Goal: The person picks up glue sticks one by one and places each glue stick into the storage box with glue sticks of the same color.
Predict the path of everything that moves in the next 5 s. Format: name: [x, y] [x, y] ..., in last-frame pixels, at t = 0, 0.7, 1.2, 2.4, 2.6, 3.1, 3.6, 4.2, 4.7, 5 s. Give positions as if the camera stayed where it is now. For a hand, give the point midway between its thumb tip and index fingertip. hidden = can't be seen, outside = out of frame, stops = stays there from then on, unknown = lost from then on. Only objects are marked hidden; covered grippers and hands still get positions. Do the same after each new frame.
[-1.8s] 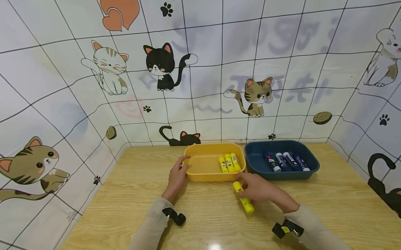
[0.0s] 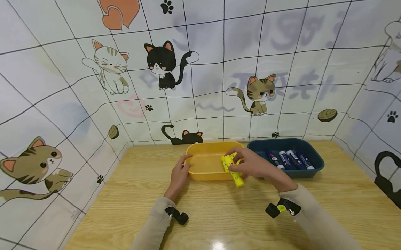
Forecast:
yellow glue stick: [233, 171] [229, 158] [223, 156] [219, 161] [219, 161] [218, 161] [215, 161] [214, 165] [220, 164] [220, 164]
right hand: [229, 162] [226, 150] [221, 147] [218, 154] [217, 155] [217, 157] [215, 157] [217, 161] [224, 164] [232, 162]

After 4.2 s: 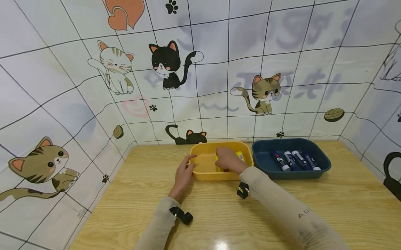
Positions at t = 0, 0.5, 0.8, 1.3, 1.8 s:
right hand: [221, 162] [229, 165] [237, 162] [250, 152] unknown

